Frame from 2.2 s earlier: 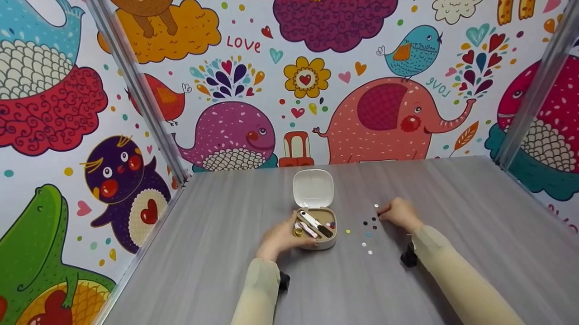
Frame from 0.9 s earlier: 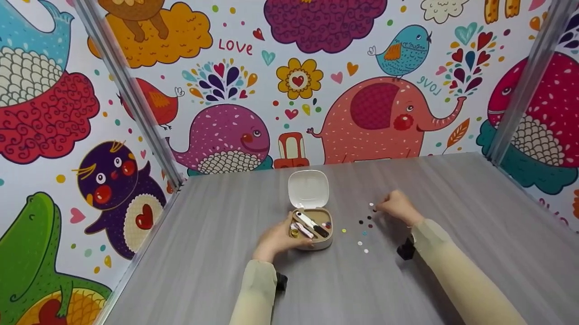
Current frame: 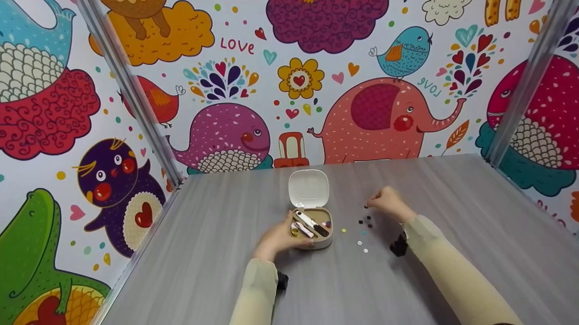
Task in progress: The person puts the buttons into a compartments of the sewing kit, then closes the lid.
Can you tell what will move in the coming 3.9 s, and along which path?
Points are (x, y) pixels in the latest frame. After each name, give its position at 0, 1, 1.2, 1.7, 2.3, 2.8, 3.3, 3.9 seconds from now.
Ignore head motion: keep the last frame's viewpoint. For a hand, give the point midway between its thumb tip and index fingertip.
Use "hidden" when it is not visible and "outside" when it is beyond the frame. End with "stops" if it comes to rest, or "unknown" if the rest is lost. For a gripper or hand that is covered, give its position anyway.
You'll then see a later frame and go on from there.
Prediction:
dark maroon button: (365, 207) (345, 213) (341, 214) (332, 214) (322, 219) stops
right hand: (371, 211) (345, 216) (342, 216) (332, 217) (323, 222) (322, 223) (343, 214) (368, 219)

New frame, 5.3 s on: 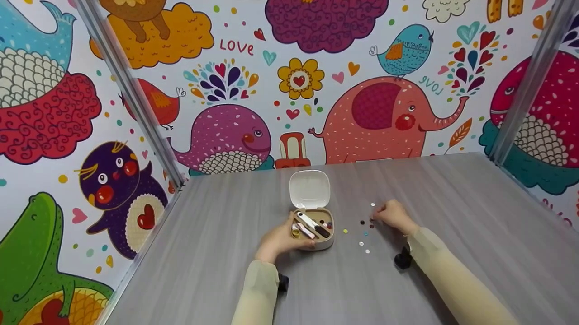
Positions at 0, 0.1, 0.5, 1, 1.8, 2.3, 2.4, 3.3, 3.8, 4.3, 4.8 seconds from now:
black button: (372, 219) (372, 219) (372, 213) (368, 207) (351, 212) (341, 213) (338, 213) (329, 214) (328, 216) (326, 219) (326, 221)
right hand: (376, 222) (377, 221) (374, 217) (371, 212) (352, 215) (341, 216) (339, 216) (329, 221) (327, 223) (325, 224) (343, 213)

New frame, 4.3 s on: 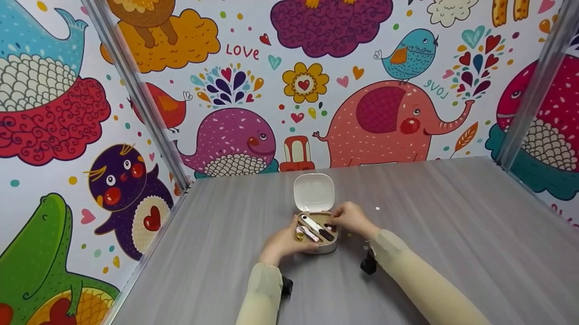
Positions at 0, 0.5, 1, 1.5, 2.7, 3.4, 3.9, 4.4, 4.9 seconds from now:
brown button: (376, 230) (376, 230) (376, 230) (376, 230) (376, 230) (378, 227) (373, 215) (368, 210) (355, 215)
right hand: (329, 227) (347, 217) (373, 225) (375, 233) (376, 234) (378, 230) (375, 219) (370, 214) (355, 217)

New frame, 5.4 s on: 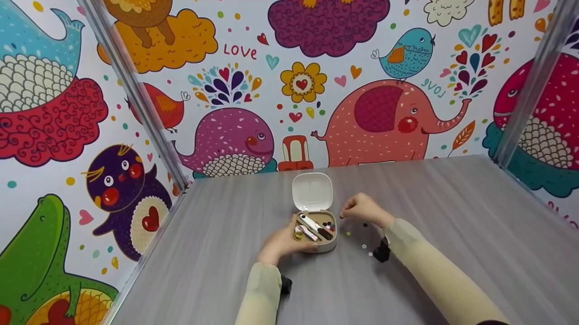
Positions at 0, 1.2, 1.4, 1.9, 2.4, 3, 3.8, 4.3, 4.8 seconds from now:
brown button: (342, 218) (331, 221) stops
right hand: (342, 220) (331, 223) (330, 223) (341, 215) (373, 208) (375, 211) (377, 220) (382, 216) (379, 211)

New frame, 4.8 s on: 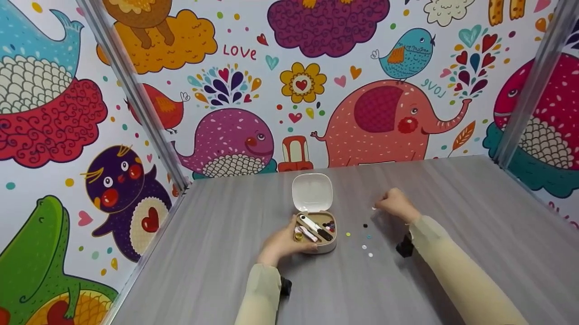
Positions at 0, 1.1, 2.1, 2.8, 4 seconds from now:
white button: (374, 209) (353, 215) (344, 214) (335, 214) hidden
right hand: (379, 211) (357, 219) (346, 217) (335, 217) (322, 224)

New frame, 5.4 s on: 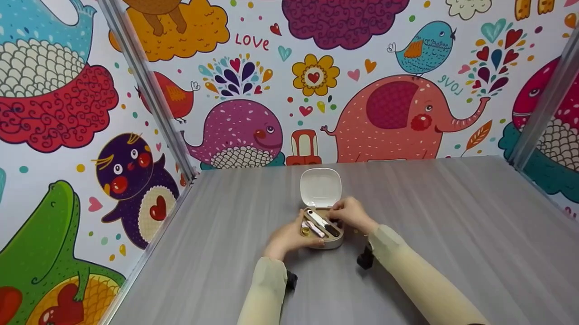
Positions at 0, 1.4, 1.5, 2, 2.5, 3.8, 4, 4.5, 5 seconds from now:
black button: (373, 223) (373, 223) (373, 223) (373, 223) (373, 224) (372, 213) (372, 210) (371, 204) (370, 203)
right hand: (329, 220) (371, 222) (372, 223) (372, 226) (372, 227) (374, 217) (374, 214) (373, 208) (371, 207)

